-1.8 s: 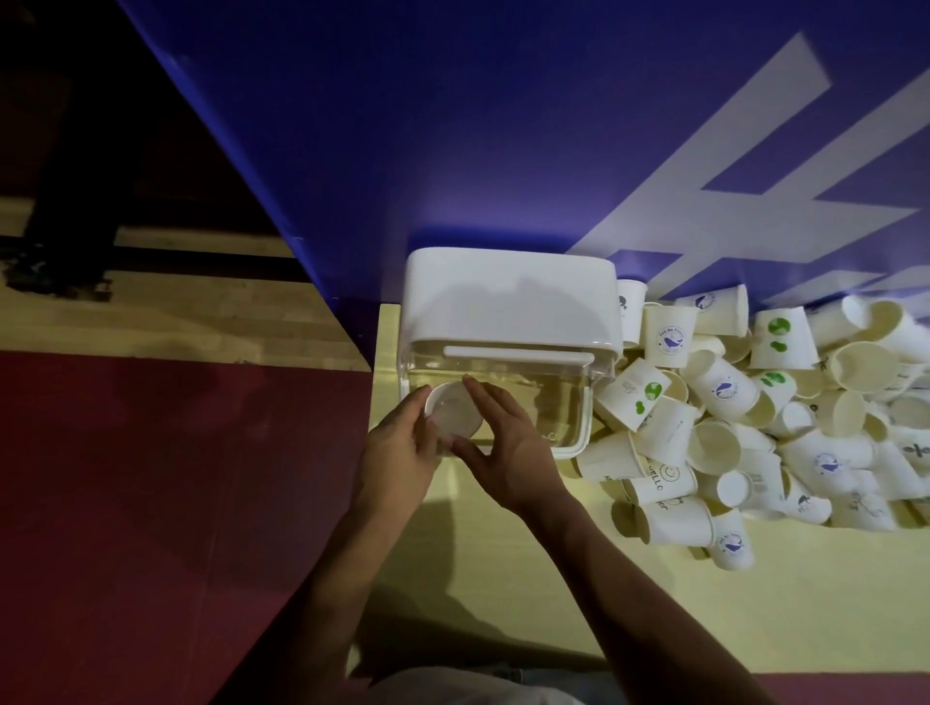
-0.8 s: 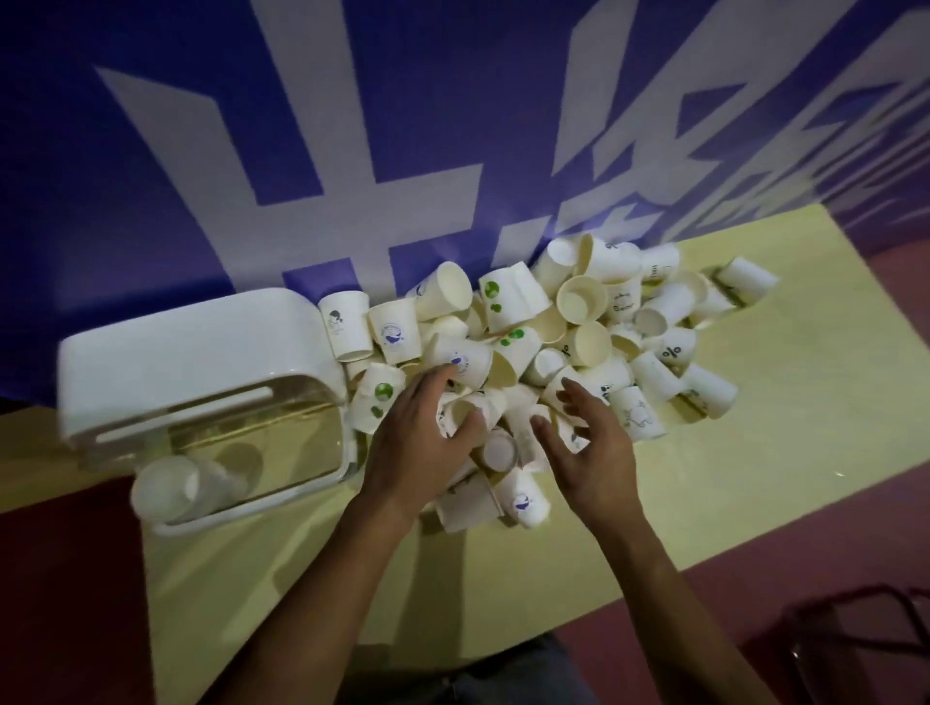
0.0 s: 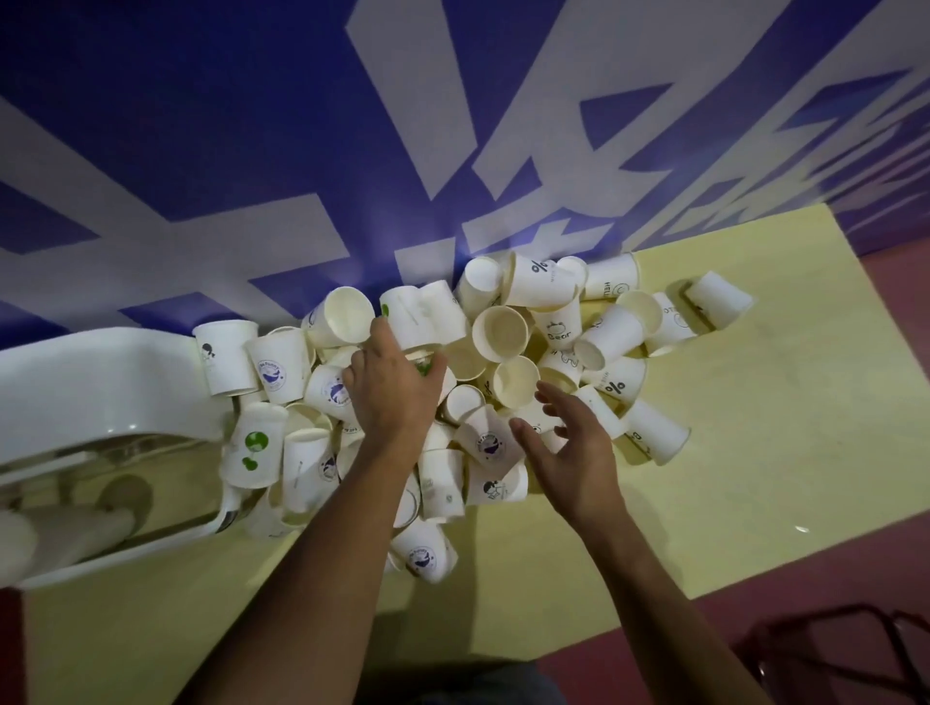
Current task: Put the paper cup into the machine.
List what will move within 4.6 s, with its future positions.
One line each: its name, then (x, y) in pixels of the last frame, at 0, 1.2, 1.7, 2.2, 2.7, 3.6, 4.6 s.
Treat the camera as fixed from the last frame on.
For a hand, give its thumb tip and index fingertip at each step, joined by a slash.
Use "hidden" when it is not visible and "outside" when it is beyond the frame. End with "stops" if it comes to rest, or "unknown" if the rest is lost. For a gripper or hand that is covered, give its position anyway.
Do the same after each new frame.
paper cup with green leaf print: (411, 317) (373, 445) (305, 496) outside outside outside hidden
paper cup with percent sign: (500, 333) (496, 335) (458, 400) (3, 609) outside outside outside
left hand: (441, 352)/(384, 324) (402, 488)/(341, 422) (326, 536)/(272, 461) outside outside (13, 590)/outside outside
right hand: (516, 422)/(538, 382) (479, 363)/(511, 310) (436, 431)/(504, 368) outside/(44, 549) outside outside outside

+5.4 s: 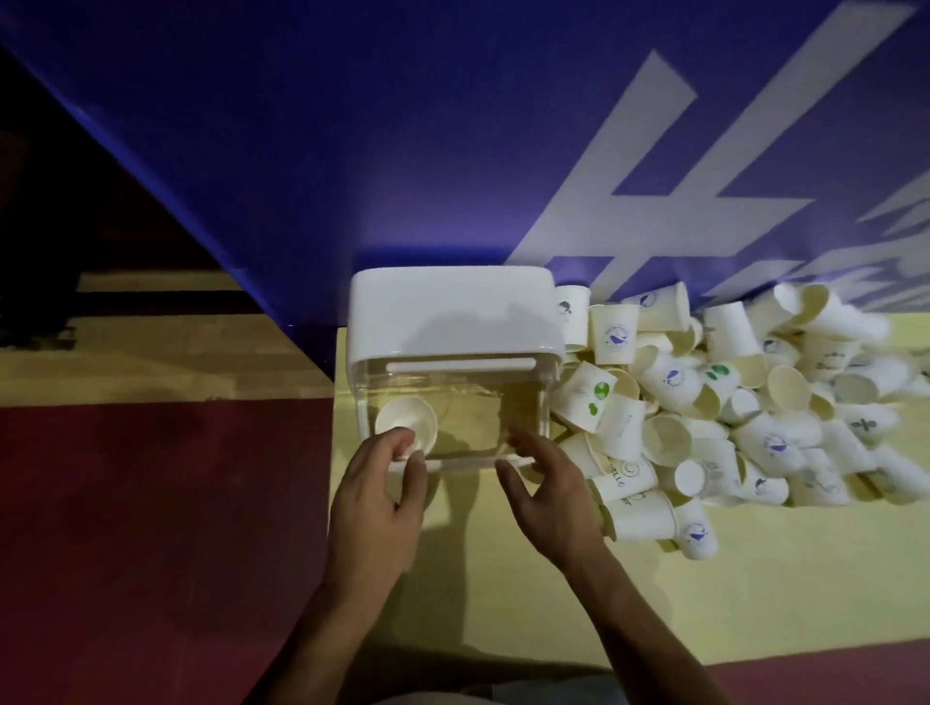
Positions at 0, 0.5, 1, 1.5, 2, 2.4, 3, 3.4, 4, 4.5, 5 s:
paper cup with blue logo: (668, 378) (668, 378) (668, 378) (683, 367) (783, 408) (787, 416) (693, 447) (499, 465) (395, 424) (404, 426) (404, 425)
paper cup with blue logo: (769, 443) (769, 443) (769, 443) (769, 443) (770, 436) (794, 433) (777, 431) (610, 438) (506, 427) (502, 430) (466, 422)
left hand: (417, 457)/(412, 440) (668, 443)/(642, 405) (723, 412)/(707, 351) (702, 400)/(708, 354) (810, 436)/(772, 370) (807, 445)/(784, 383) (727, 484)/(687, 416) (534, 497)/(488, 428) (425, 457)/(378, 399) (430, 450)/(390, 396) (429, 449)/(390, 397)
right hand: (500, 462)/(512, 425) (698, 479)/(704, 453) (836, 462)/(832, 441) (842, 443)/(839, 422) (759, 444)/(774, 403) (788, 439)/(804, 403) (768, 458)/(802, 410) (595, 476)/(632, 418) (492, 464)/(527, 399) (490, 466)/(526, 403) (456, 461)/(491, 394)

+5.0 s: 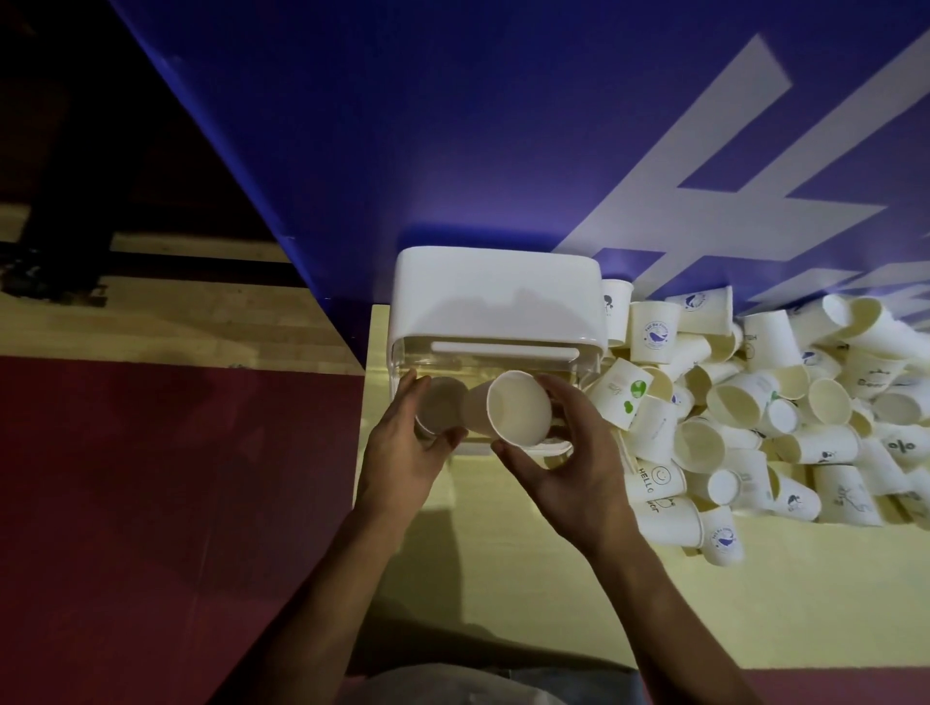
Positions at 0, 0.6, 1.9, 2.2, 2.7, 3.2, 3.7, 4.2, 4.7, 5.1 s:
stack of white paper cups: hidden hidden (445, 412) (447, 410) (453, 370) (450, 370) hidden hidden hidden hidden
paper cup with blue logo: (509, 407) (449, 406) (444, 406) (446, 404) (452, 363) (450, 363) hidden hidden hidden hidden
paper cup with green leaf print: (741, 398) (741, 398) (741, 398) (741, 398) (741, 398) (741, 398) (741, 398) (741, 398) (741, 398) (762, 388)
left hand: (464, 431)/(428, 377) (415, 403)/(418, 376) (411, 419)/(426, 409) (417, 413)/(423, 397) (422, 360)/(425, 362) (431, 365)/(439, 369) (507, 442)/(493, 405) (705, 458)/(678, 404) (783, 435)/(733, 373) (792, 416)/(755, 370)
right hand: (497, 445)/(537, 381) (430, 436)/(463, 377) (442, 446)/(473, 400) (445, 436)/(467, 398) (447, 376)/(465, 370) (446, 363)/(471, 356) (552, 437)/(574, 406) (737, 487)/(758, 456) (860, 499)/(859, 472) (905, 465)/(898, 446)

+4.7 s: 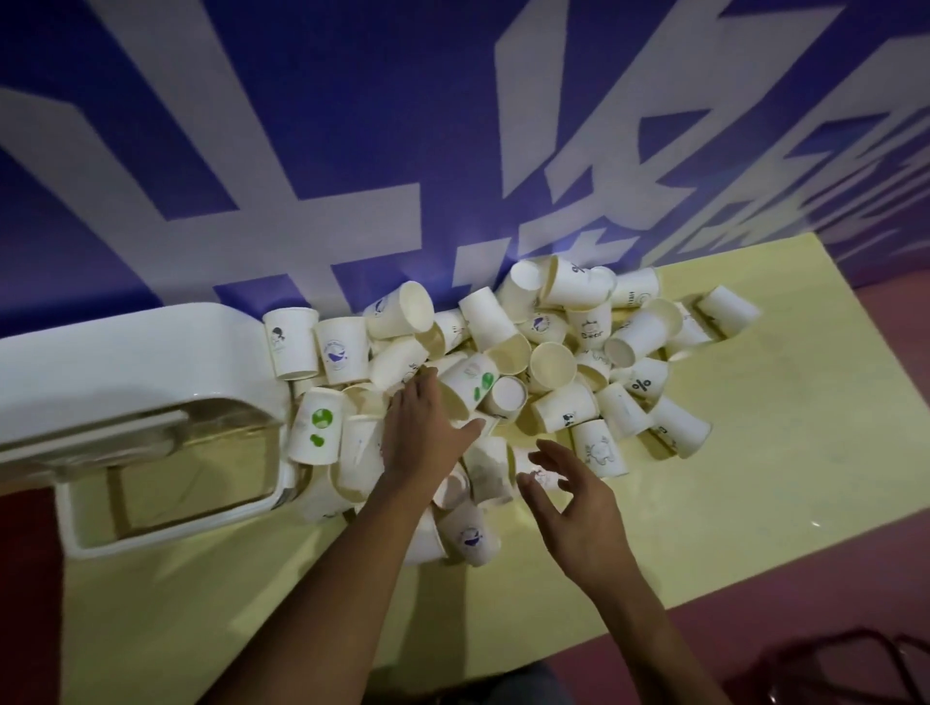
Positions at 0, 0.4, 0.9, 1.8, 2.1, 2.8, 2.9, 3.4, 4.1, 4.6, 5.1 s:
paper cup with green leaf print: (465, 384) (474, 372) (488, 379) (368, 435) (220, 499) (118, 505) (134, 502) (128, 503) hidden hidden (164, 506)
paper cup with percent sign: (574, 283) (574, 283) (565, 279) (467, 400) (301, 449) (151, 493) (148, 497) (91, 505) (114, 508) stops
left hand: (485, 419)/(431, 369) (489, 397)/(443, 361) (526, 390)/(471, 344) (399, 452)/(353, 398) (241, 529)/(183, 465) (122, 530)/(75, 481) (131, 526)/(91, 476) (124, 535)/(96, 483) (76, 523)/(92, 488) (61, 526)/(62, 492) (220, 505)/(212, 456)
right hand: (523, 474)/(536, 442) (578, 421)/(584, 400) (544, 306)/(563, 252) (453, 404)/(481, 357) (270, 481)/(318, 397) (112, 537)/(162, 460) (109, 541)/(163, 463) (47, 554)/(112, 463) (95, 541)/(127, 466) (89, 533)/(142, 460) (302, 520)/(305, 497)

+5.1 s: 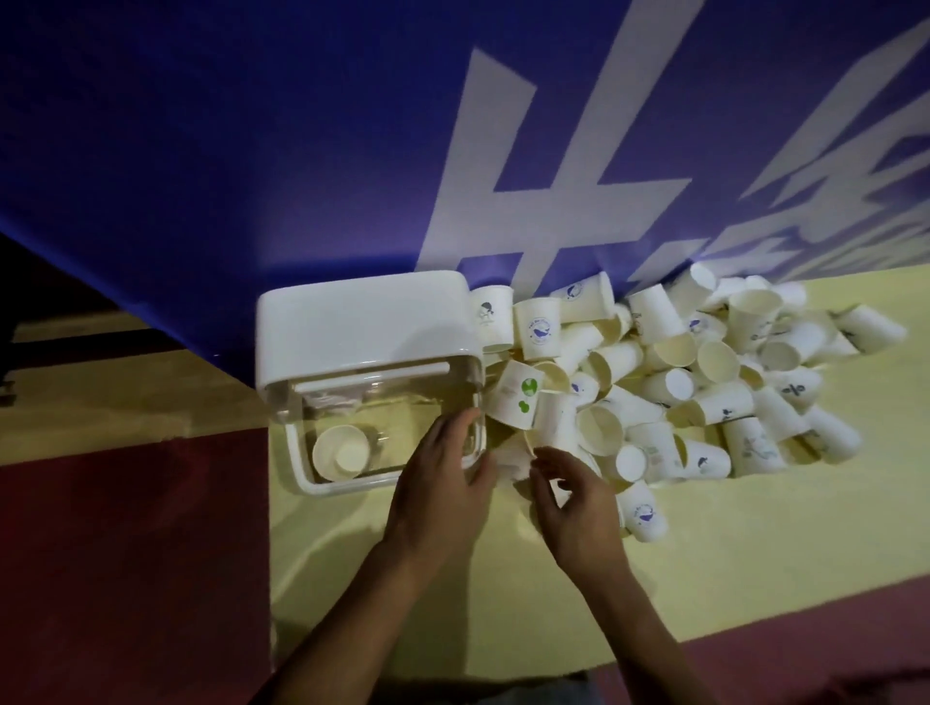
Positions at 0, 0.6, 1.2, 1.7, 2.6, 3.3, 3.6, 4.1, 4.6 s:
white paper cup: (602, 427) (602, 427) (669, 403) (670, 396) (576, 428) (324, 477) (336, 453) (340, 451) hidden
paper cup with beige interior: (715, 362) (715, 362) (715, 362) (716, 359) (663, 403) (406, 464) (409, 450) (347, 440) (337, 445)
left hand: (493, 448)/(478, 405) (618, 461)/(611, 395) (689, 424)/(657, 363) (710, 414)/(661, 365) (617, 454)/(565, 394) (354, 506)/(306, 457) (355, 480)/(317, 430) (357, 471)/(333, 429) (304, 445)/(312, 424)
right hand: (535, 474)/(533, 454) (698, 490)/(691, 471) (741, 412)/(760, 386) (704, 378)/(725, 336) (643, 428)/(680, 370) (379, 502)/(421, 432) (380, 484)/(424, 418) (320, 475)/(363, 404) (312, 477)/(346, 410)

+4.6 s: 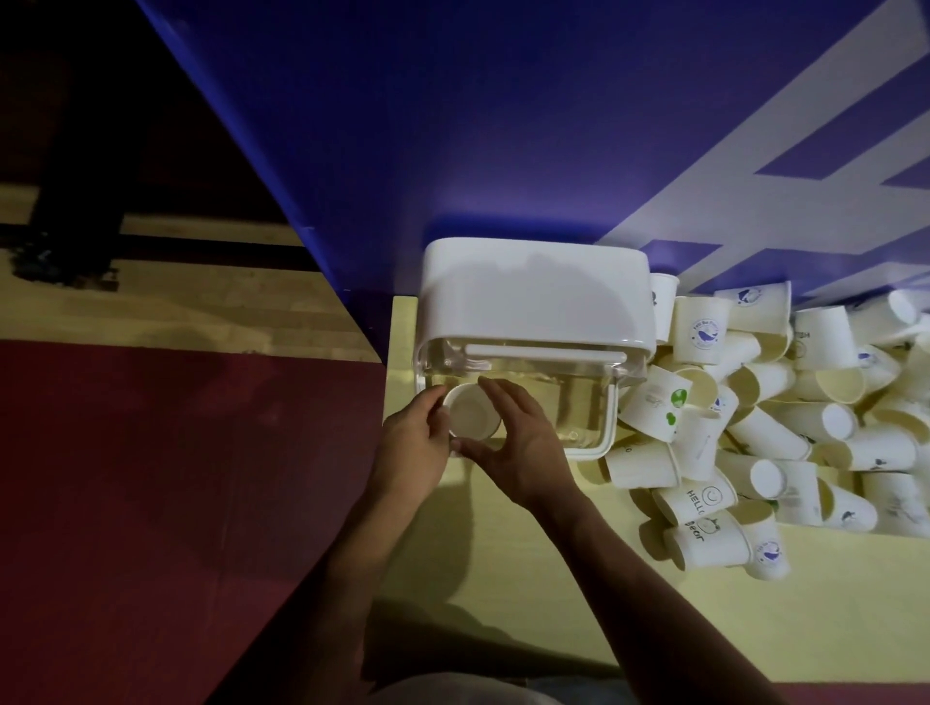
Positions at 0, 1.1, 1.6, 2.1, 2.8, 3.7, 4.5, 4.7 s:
paper cup with blue whale logo: (753, 475) (753, 475) (753, 475) (756, 474) (824, 418) (854, 437) (844, 459) (798, 463)
paper cup with cartoon drawing: (897, 503) (897, 503) (897, 503) (897, 503) (903, 497) (865, 507) (929, 503) (888, 499)
left hand: (439, 405)/(446, 384) (555, 447)/(551, 409) (769, 510)/(754, 452) (782, 487)/(788, 443) (865, 431)/(803, 396) (901, 459)/(851, 395) outside/(834, 424) (899, 488)/(781, 422)
right hand: (450, 441)/(485, 378) (607, 457)/(619, 431) (789, 529)/(793, 508) (913, 535)/(913, 520) outside/(924, 531) (892, 527)/(903, 537) outside (896, 517)/outside

